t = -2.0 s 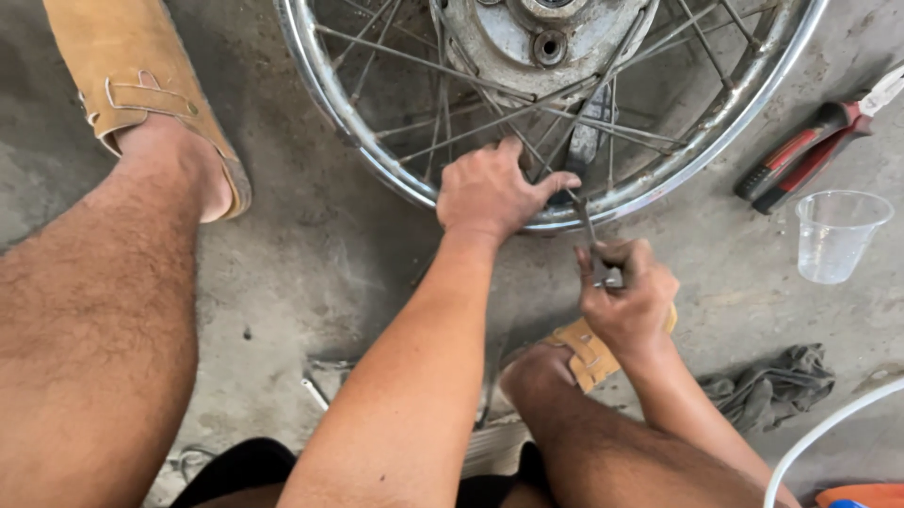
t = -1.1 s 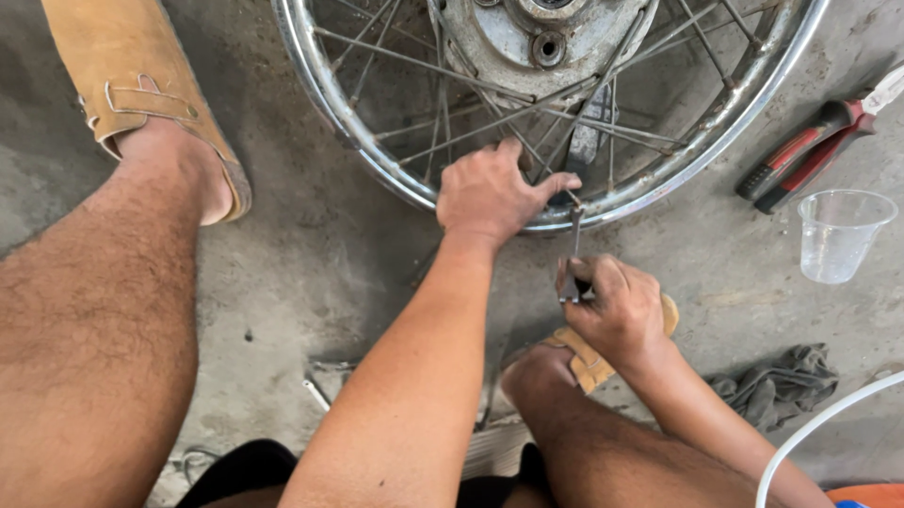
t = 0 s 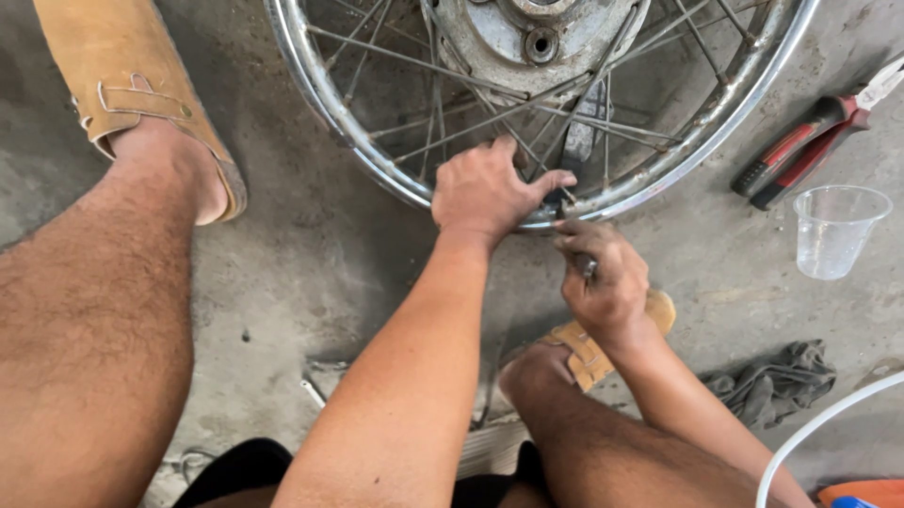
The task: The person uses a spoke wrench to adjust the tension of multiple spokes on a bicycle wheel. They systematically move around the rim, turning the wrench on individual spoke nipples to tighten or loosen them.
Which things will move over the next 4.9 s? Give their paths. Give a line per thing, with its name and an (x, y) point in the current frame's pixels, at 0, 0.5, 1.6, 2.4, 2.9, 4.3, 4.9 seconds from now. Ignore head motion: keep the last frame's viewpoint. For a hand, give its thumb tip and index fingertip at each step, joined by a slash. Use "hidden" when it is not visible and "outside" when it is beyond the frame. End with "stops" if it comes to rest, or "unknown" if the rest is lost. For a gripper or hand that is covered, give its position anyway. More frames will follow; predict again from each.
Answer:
metal spoke wrench: (578, 247) (574, 253) (546, 241) (585, 244) (568, 246) (627, 225) (598, 252)
chrome spoked wheel: (542, 18) (540, 16) (543, 17) (547, 19) (545, 14) (547, 12) outside
right hand: (559, 234)/(560, 246) (561, 262)/(548, 258) (520, 252)/(523, 237) (569, 242)/(563, 238) (542, 247)/(548, 234) (631, 202)/(608, 230) (583, 241)/(571, 250)

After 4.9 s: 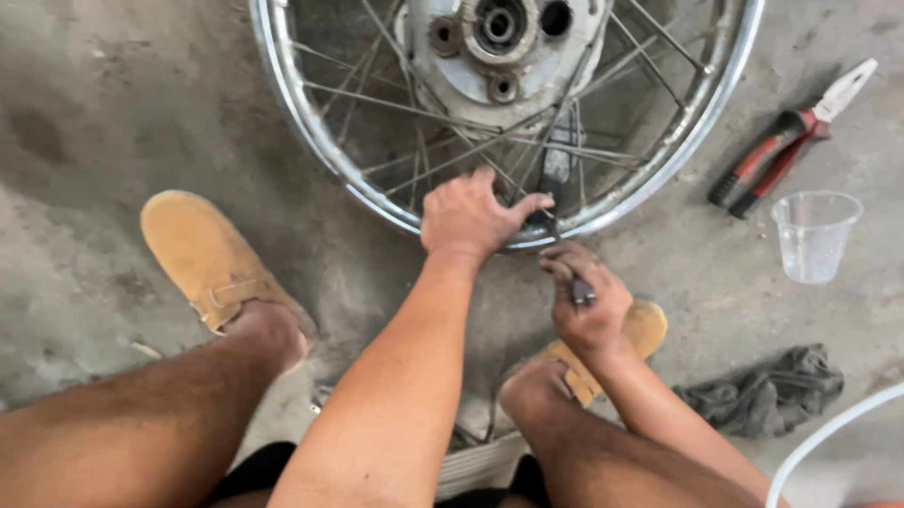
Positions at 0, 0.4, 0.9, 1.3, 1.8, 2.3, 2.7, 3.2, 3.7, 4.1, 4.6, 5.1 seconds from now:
metal spoke wrench: (569, 267) (533, 263) (610, 225) (542, 268) (550, 274) (565, 261) (520, 265) (658, 212) (617, 237) (631, 233) (657, 230) (602, 245)
chrome spoked wheel: (503, 37) (506, 39) (504, 41) (509, 38) (511, 39) (512, 42) (508, 43) (504, 50) (513, 49) (522, 58) (511, 48) (499, 34)
left hand: (545, 203)/(491, 195) (545, 202)/(493, 195) (541, 202)/(489, 196) (543, 204)/(491, 194) (541, 203)/(492, 195) (543, 205)/(493, 197) (541, 207)/(490, 199) (543, 208)/(479, 201) (529, 191)/(519, 199) (525, 216)/(498, 205) (570, 190)/(532, 201) (570, 180)/(539, 200)
right hand: (554, 258)/(545, 266) (509, 271)/(515, 257) (626, 212)/(604, 224) (521, 276)/(521, 265) (542, 288)/(536, 257) (544, 258)/(545, 268) (511, 273)/(503, 259) (682, 195)/(656, 211) (638, 225)/(607, 241) (642, 221)/(617, 236) (667, 222)/(640, 233) (591, 230)/(577, 247)

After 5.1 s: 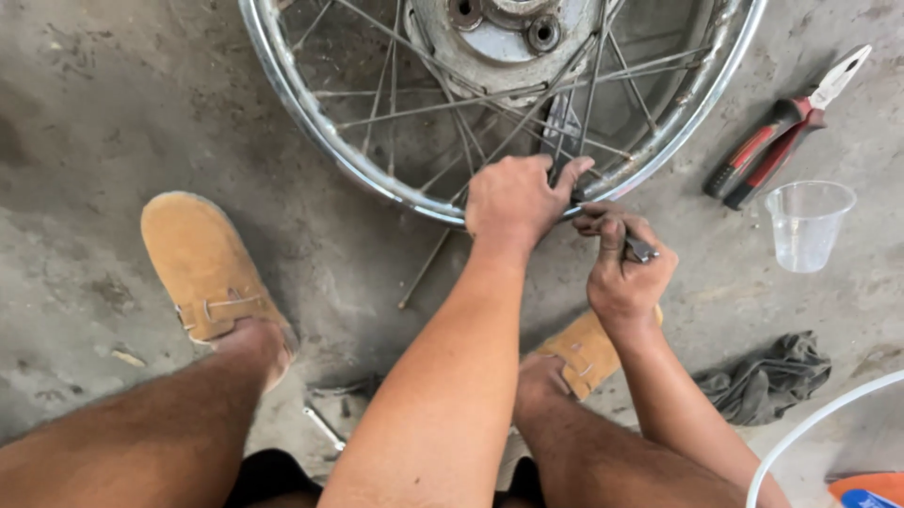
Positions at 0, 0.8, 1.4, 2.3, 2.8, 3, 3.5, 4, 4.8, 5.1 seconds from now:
metal spoke wrench: (617, 233) (634, 220) (579, 247) (685, 190) (562, 252) (555, 252) (690, 187) (555, 249) (569, 249) (551, 250)
chrome spoked wheel: (504, 11) (522, 13) (526, 5) (529, 10) stops
left hand: (581, 165)/(548, 187) (576, 174)/(542, 181) (575, 176)/(540, 184) (556, 161)/(523, 179) (552, 164)/(529, 174) stops
right hand: (607, 218)/(591, 235) (639, 207)/(617, 225) (558, 240)/(559, 236) (692, 172)/(674, 188) (534, 259)/(538, 248) (546, 255)/(534, 238) (724, 167)/(699, 178) (540, 250)/(533, 233) (543, 249)/(550, 238) (539, 253)/(532, 232)

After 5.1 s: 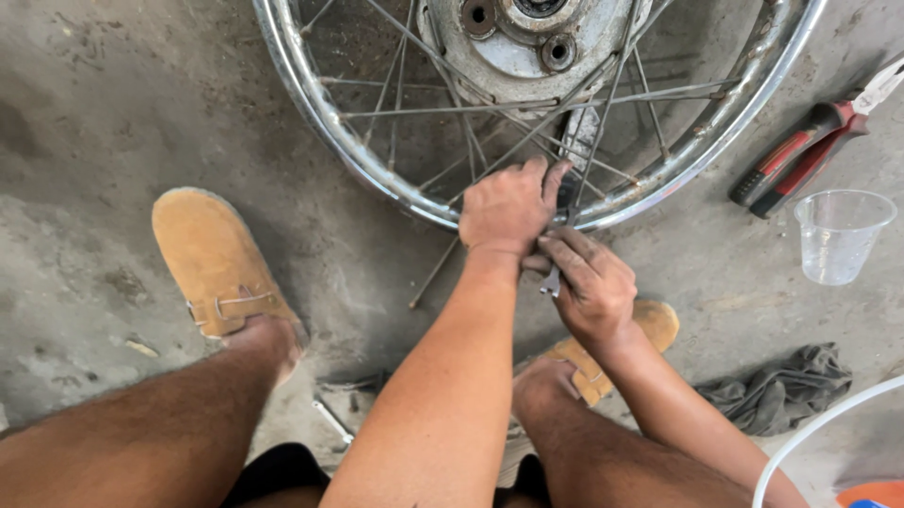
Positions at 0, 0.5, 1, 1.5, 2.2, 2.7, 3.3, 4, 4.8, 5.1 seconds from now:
metal spoke wrench: (558, 258) (642, 215) (582, 260) (653, 208) (605, 247) (660, 198) (596, 238) (625, 230) (682, 228) (580, 269)
left hand: (563, 170)/(538, 179) (564, 169)/(541, 177) (564, 167)/(541, 180) (567, 166)/(539, 178) (593, 186)/(547, 187) (589, 183)/(549, 186) (592, 180)/(551, 187) (591, 181)/(552, 187) (592, 182)/(555, 182) (593, 188)/(551, 189)
right hand: (546, 260)/(539, 240) (665, 201)/(632, 212) (554, 259)/(560, 251) (670, 189)/(637, 207) (583, 232)/(577, 243) (685, 184)/(661, 194) (574, 223)/(573, 225) (618, 217)/(610, 225) (724, 215)/(703, 224) (595, 230)/(589, 248)

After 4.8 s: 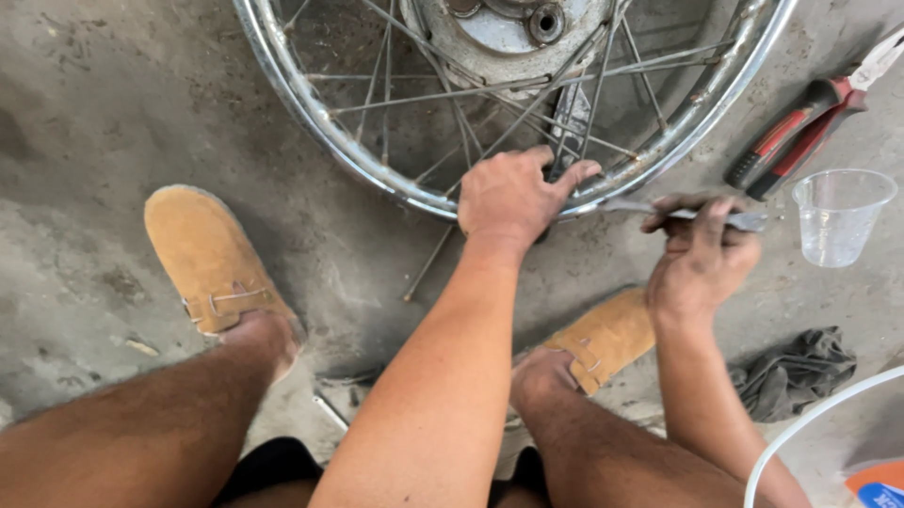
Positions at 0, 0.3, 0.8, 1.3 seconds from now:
metal spoke wrench: (684, 214) (581, 260) (563, 269) (553, 259)
chrome spoked wheel: (513, 8) (525, 9) (541, 4) (527, 2)
right hand: (728, 199)/(706, 209) (595, 219)/(590, 238) (564, 228)/(551, 231) (557, 224)/(558, 220)

